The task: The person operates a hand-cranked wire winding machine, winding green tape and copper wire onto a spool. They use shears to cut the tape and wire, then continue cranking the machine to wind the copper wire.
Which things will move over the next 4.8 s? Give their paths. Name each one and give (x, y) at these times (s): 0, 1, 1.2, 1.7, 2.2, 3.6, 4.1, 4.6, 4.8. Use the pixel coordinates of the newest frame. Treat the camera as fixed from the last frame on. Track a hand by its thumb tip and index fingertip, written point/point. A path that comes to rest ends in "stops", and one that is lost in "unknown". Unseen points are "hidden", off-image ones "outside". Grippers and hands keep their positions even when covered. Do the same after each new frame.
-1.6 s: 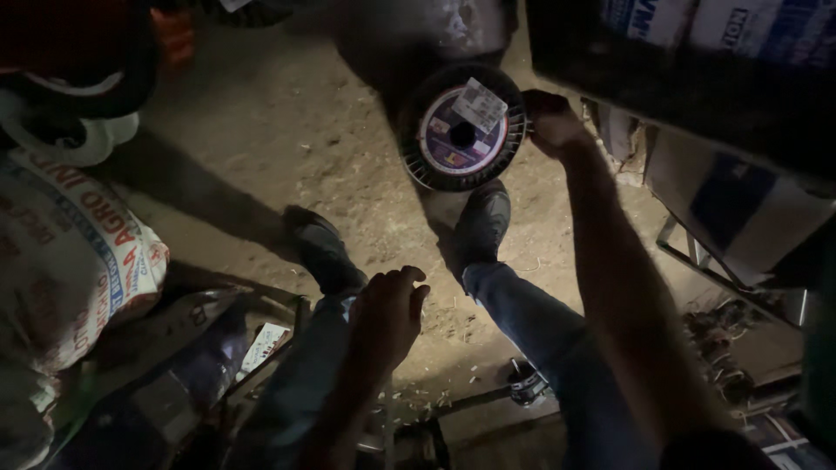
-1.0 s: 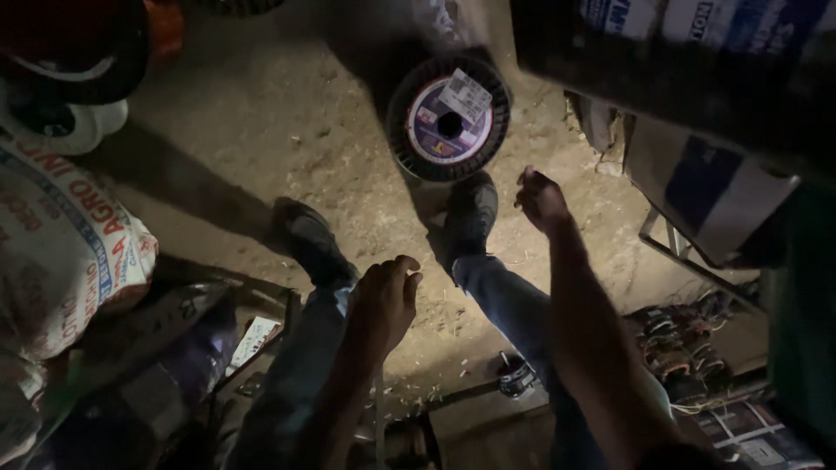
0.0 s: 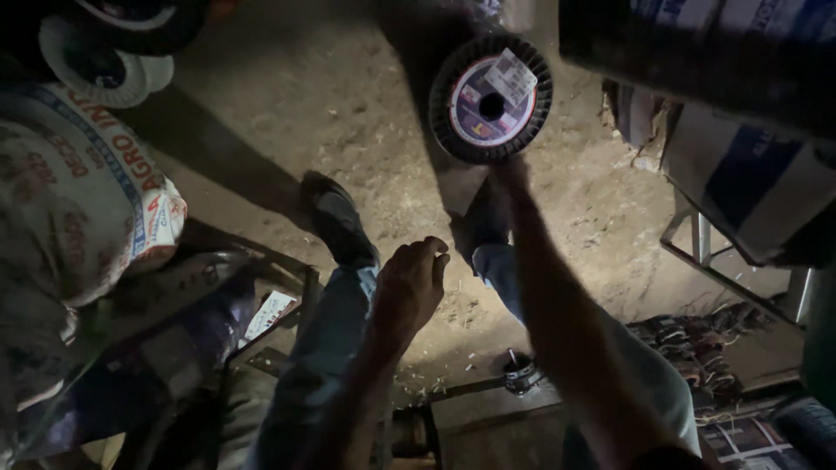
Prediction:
left hand: (449, 256)/(442, 248) (439, 262)/(437, 257) (458, 296)/(453, 267) unknown
right hand: (480, 140)/(484, 129) (576, 104)/(567, 74) (583, 230)/(592, 182) unknown

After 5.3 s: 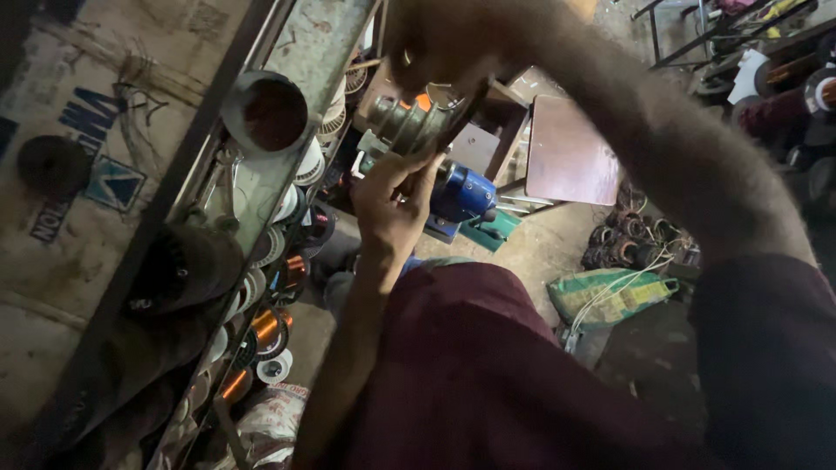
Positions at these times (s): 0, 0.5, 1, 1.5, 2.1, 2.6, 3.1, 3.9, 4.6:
stepped metal coil former on arm: (411, 127) (411, 127) (412, 130) (413, 133) (442, 131) (432, 140) (429, 127) (429, 123) (441, 168)
crank handle of blue winding machine: (489, 225) (489, 225) (489, 225) (489, 225) (489, 225) (489, 225) (489, 225) (489, 225) (468, 253)
left hand: (436, 162)/(431, 148) (438, 153)/(434, 135) (435, 136)/(424, 120) (435, 128)/(418, 104) (424, 132)/(436, 109) (398, 138)/(426, 103) (412, 142)/(427, 96) (350, 199)/(351, 196) (334, 276)/(337, 286)
right hand: (413, 85)/(404, 81) (471, 162)/(470, 156) (432, 98)/(435, 97) (434, 90)/(444, 79) (457, 156)/(467, 124) (457, 168)/(460, 148) (449, 127)/(487, 84) (475, 79)/(513, 17) (466, 260)/(475, 255)

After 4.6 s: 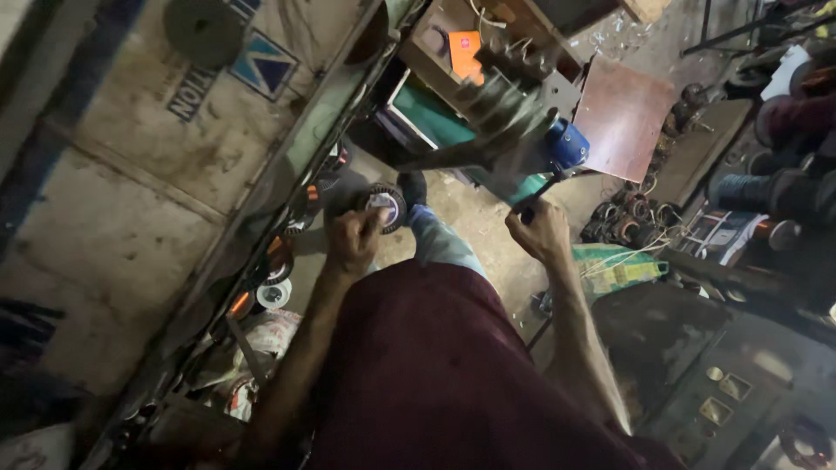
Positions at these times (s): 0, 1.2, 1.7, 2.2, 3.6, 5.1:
stepped metal coil former on arm: (503, 115) (531, 84) (533, 85) (514, 97) (527, 84) (521, 81)
crank handle of blue winding machine: (532, 206) (540, 203) (595, 129) (585, 199) (538, 208) (533, 187)
left hand: (384, 210)/(381, 221) (390, 193)/(389, 198) (395, 185)/(393, 196) (393, 186)/(392, 194) (389, 186)/(389, 197) (394, 181)/(391, 186)
right hand: (511, 214)/(517, 211) (525, 217)/(521, 210) (587, 129)/(579, 124) (592, 191)/(583, 189) (524, 216)/(515, 208) (522, 185)/(519, 181)

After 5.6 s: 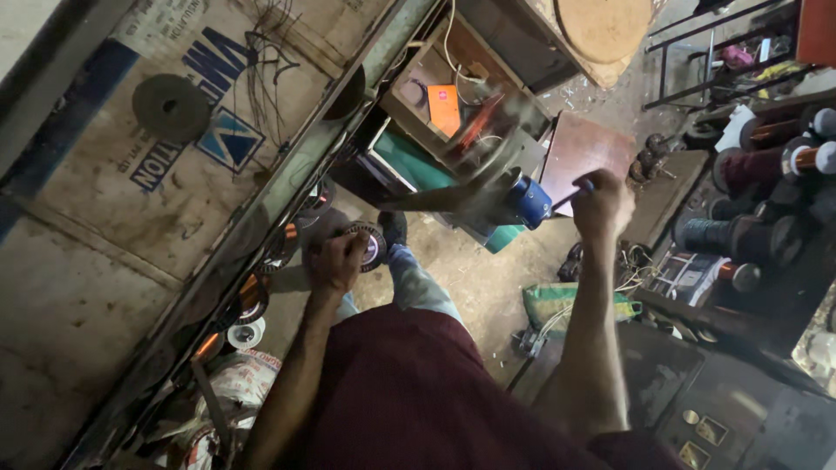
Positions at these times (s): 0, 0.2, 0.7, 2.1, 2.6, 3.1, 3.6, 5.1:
stepped metal coil former on arm: (491, 144) (480, 152) (481, 151) (491, 142) (486, 160) (482, 150) (477, 148) (494, 143)
crank handle of blue winding machine: (577, 192) (537, 225) (577, 223) (507, 252) (570, 187) (527, 261) (542, 206) (578, 200)
right hand: (582, 182)/(575, 176) (519, 195)/(514, 194) (587, 213)/(575, 206) (496, 258)/(488, 255) (569, 181)/(556, 174) (524, 265)/(514, 257) (520, 196)/(512, 193) (581, 188)/(576, 182)

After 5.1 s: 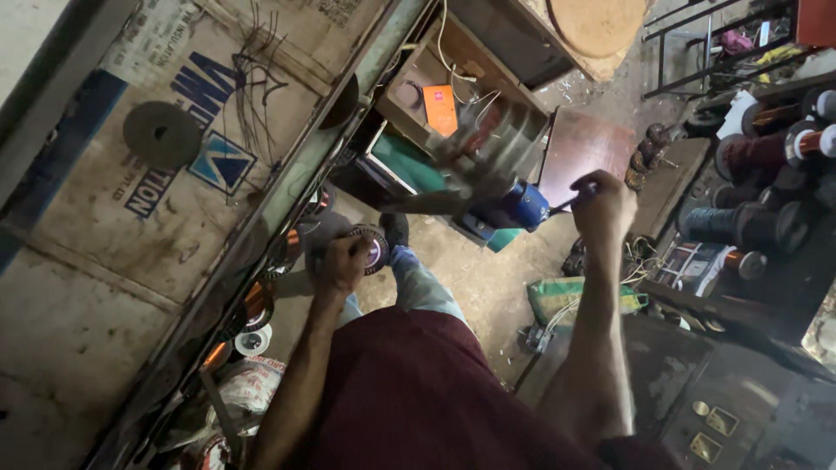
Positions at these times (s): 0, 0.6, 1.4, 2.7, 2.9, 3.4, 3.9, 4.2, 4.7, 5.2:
stepped metal coil former on arm: (491, 144) (479, 148) (485, 142) (480, 149) (481, 148) (471, 164) (469, 142) (467, 147) (468, 145) (486, 141)
crank handle of blue winding machine: (577, 198) (520, 262) (503, 237) (519, 259) (567, 237) (540, 211) (505, 234) (508, 236) (510, 235) (518, 238)
left hand: (378, 223)/(376, 233) (379, 221)/(378, 230) (380, 221)/(381, 225) (377, 221)/(373, 239) (378, 218)/(381, 224) (384, 210)/(382, 225) (412, 190)/(404, 194) (387, 202)/(368, 233) (355, 219)/(346, 241) (360, 229)/(352, 247)
right hand: (580, 186)/(575, 180) (517, 274)/(508, 264) (489, 228)/(488, 218) (514, 269)/(510, 256) (576, 228)/(566, 220) (504, 187)/(508, 172) (480, 221)/(503, 202) (487, 224)/(533, 208) (486, 226)/(533, 205) (493, 245)/(525, 231)

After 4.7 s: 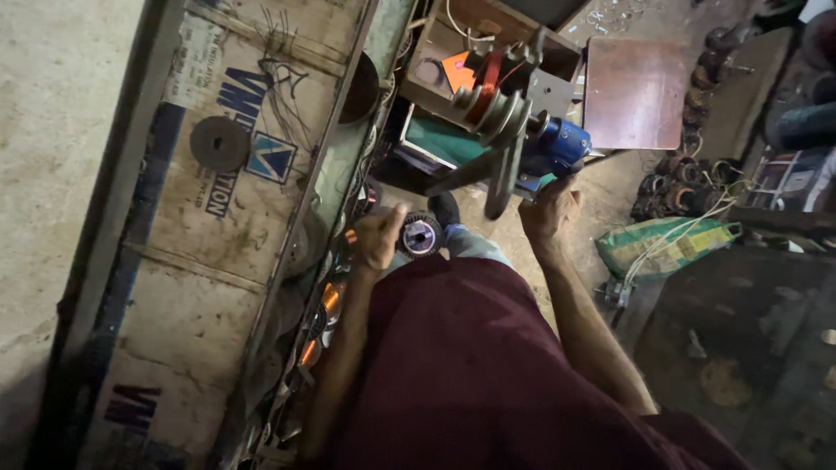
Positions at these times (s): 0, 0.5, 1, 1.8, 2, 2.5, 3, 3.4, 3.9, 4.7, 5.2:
stepped metal coil former on arm: (496, 102) (514, 93) (510, 98) (510, 99) (505, 99) (517, 79) (519, 87) (508, 95) (519, 89) (511, 104) (508, 97)
crank handle of blue winding machine: (559, 183) (568, 185) (619, 157) (568, 207) (610, 185) (582, 160) (640, 143) (573, 172) (635, 129) (635, 150) (569, 181)
left hand: (401, 200)/(397, 223) (407, 208)/(403, 227) (409, 204)/(411, 216) (401, 220)/(405, 222) (405, 214)/(405, 221) (402, 215)/(406, 227) (409, 201)/(413, 224) (405, 205)/(408, 227) (415, 190)/(417, 212) (415, 187)/(416, 210) (410, 194)/(412, 219)
right hand: (532, 180)/(577, 146) (542, 197)/(575, 176) (653, 107)/(626, 133) (593, 177)/(576, 183) (671, 131)/(640, 140) (581, 112)/(581, 127) (702, 97)/(678, 104) (555, 142)/(557, 137) (709, 76)/(689, 79) (695, 101)/(663, 108) (567, 156)/(559, 167)

